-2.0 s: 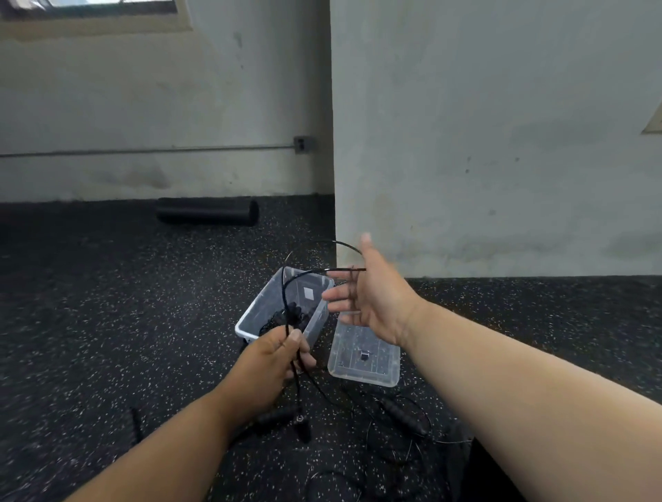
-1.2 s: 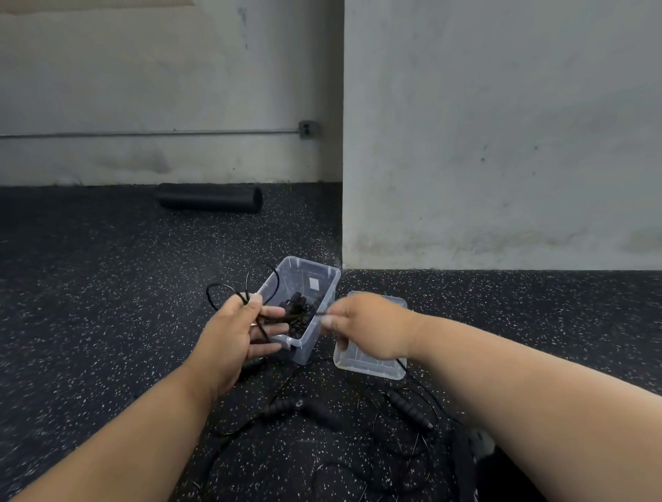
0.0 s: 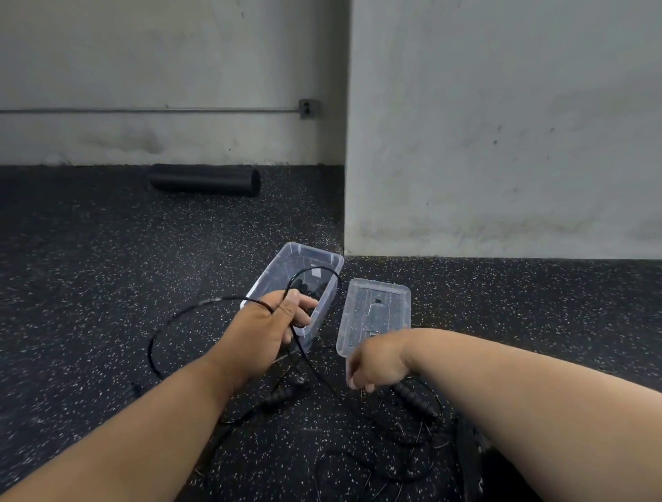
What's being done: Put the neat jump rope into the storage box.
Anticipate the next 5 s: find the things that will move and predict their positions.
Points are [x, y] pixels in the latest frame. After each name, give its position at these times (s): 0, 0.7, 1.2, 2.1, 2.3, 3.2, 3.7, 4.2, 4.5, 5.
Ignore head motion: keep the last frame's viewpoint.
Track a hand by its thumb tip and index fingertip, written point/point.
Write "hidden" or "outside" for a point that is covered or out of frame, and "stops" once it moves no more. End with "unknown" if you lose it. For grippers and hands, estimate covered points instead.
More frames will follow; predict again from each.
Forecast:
black jump rope with foam handles: [295, 331] [299, 325] [284, 329] [302, 326] [304, 328] [296, 320] [299, 327] [346, 323] [359, 342] [342, 360]
left hand: [294, 290]/[316, 307] [292, 306]/[296, 298] [316, 326]/[330, 351] [319, 339]/[310, 308] [322, 339]/[318, 321] [276, 260]/[301, 272] [276, 253]/[304, 259] [345, 332]/[355, 318] [341, 361]/[380, 352] [330, 289]/[338, 326]
right hand: [353, 384]/[353, 384] [304, 301]/[310, 322] [307, 217]/[284, 226] [317, 278]/[329, 307] [297, 262]/[301, 291] [307, 345]/[306, 334] [308, 321]/[311, 334] [327, 223]/[321, 246] [358, 180]/[347, 203] [372, 304]/[357, 312]

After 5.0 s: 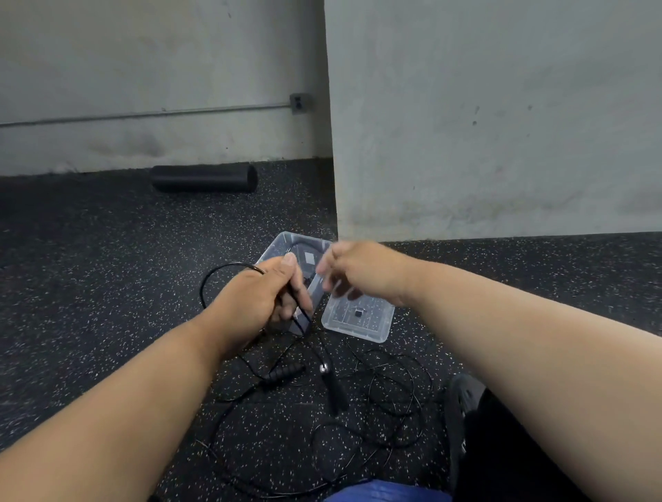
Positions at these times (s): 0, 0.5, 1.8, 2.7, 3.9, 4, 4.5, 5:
black jump rope with foam handles: [302, 316] [313, 315] [306, 318] [307, 323] [274, 307] [274, 308] [268, 307] [275, 306]
left hand: [291, 256]/[298, 287] [292, 232]/[309, 261] [312, 336]/[327, 334] [321, 343]/[330, 353] [225, 259]/[245, 259] [226, 259]/[246, 258] [219, 259]/[237, 259] [228, 261]/[245, 258]
right hand: [334, 270]/[321, 278] [308, 339]/[310, 326] [279, 224]/[289, 245] [323, 152]/[302, 175] [276, 270]/[268, 306] [273, 270]/[263, 304] [262, 325]/[264, 330] [262, 314]/[267, 332]

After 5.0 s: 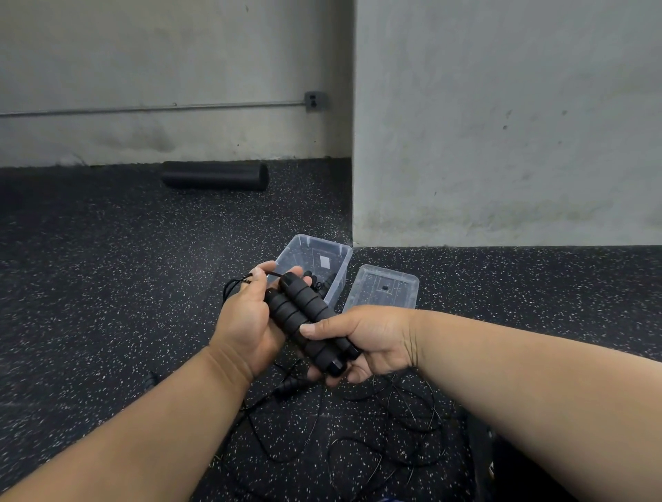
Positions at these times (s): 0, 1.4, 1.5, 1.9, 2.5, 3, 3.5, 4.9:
black jump rope with foam handles: [311, 323] [286, 268] [267, 263] [286, 285] [341, 335] [351, 358] [312, 280] [307, 287]
left hand: [259, 271]/[278, 268] [318, 277]/[317, 279] [300, 276]/[298, 276] [297, 320]/[288, 307] [329, 365]/[317, 344] [333, 371]/[326, 358] [316, 321]/[305, 289] [322, 328]/[295, 298]
right hand: [301, 334]/[303, 351] [287, 365]/[289, 379] [301, 327]/[323, 355] [340, 301]/[364, 304] [362, 297]/[371, 278] [349, 289]/[362, 279] [317, 299]/[320, 317] [315, 326]/[325, 327]

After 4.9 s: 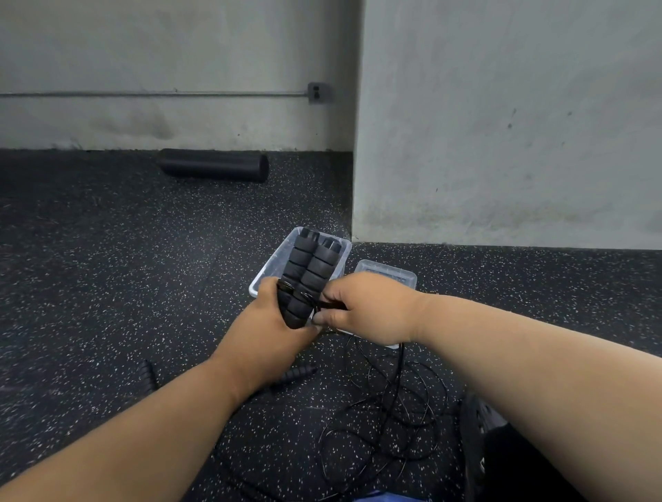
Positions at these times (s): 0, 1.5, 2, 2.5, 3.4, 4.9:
black jump rope with foam handles: [307, 279] [325, 351] [327, 279] [356, 350] [318, 340] [354, 357]
left hand: [322, 321]/[295, 290] [324, 381]/[326, 312] [338, 331]/[314, 269] [344, 391]/[352, 313] [317, 366]/[315, 308] [327, 411]/[365, 354]
right hand: [315, 318]/[324, 320] [333, 351]/[344, 336] [337, 299]/[349, 321] [353, 332]/[372, 310] [337, 353]/[348, 344] [356, 319]/[362, 313]

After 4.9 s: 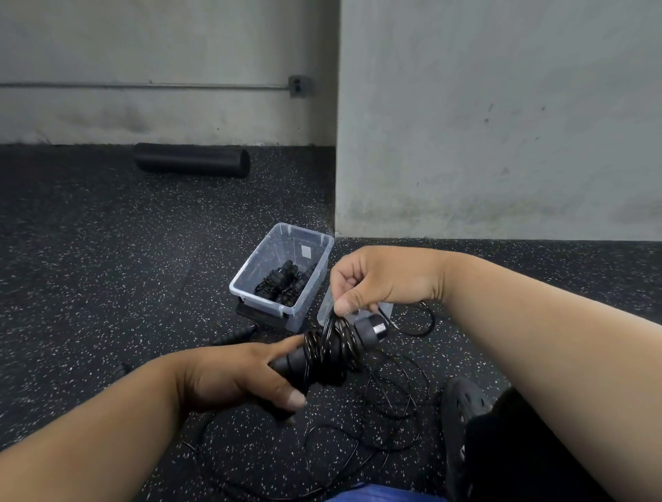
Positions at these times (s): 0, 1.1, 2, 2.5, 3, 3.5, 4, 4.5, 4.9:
black jump rope with foam handles: [329, 352] [323, 328] [294, 334] [269, 327] [333, 369] [319, 324] [252, 290] [255, 289] [264, 291]
left hand: [301, 407]/[341, 349] [312, 381]/[341, 357] [299, 375]/[292, 328] [278, 355]/[260, 327] [311, 399]/[331, 345] [330, 361]/[316, 296] [276, 293]/[264, 285] [276, 288]/[283, 289] [281, 290]/[293, 293]
right hand: [331, 313]/[337, 308] [334, 294]/[328, 300] [354, 231]/[373, 235] [357, 245]/[363, 249] [346, 211]/[352, 223] [329, 281]/[325, 287] [288, 326]/[304, 330] [326, 309]/[287, 298] [331, 310]/[295, 301]

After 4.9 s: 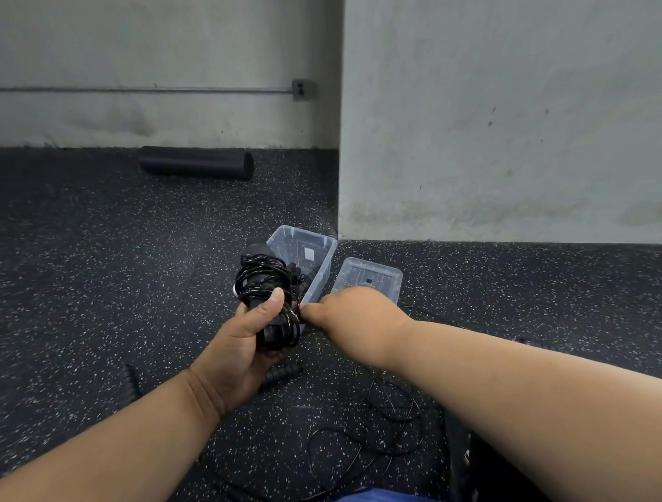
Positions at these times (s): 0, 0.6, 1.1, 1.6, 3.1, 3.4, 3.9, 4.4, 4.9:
black jump rope with foam handles: [268, 294] [258, 291] [256, 288] [260, 281] [264, 282] [263, 285] [255, 286] [262, 285] [262, 284]
left hand: [285, 293]/[297, 296] [283, 288]/[275, 289] [283, 289]/[267, 288] [290, 286]/[278, 284] [279, 277]/[273, 270] [276, 276]/[275, 272] [273, 276]/[264, 274] [280, 280]/[265, 278] [287, 282]/[254, 253]
right hand: [335, 313]/[299, 304] [290, 324]/[309, 343] [292, 324]/[303, 330] [288, 316]/[289, 318] [283, 311]/[296, 297] [278, 311]/[290, 310] [275, 315]/[273, 318] [283, 319]/[290, 333] [281, 315]/[294, 317]

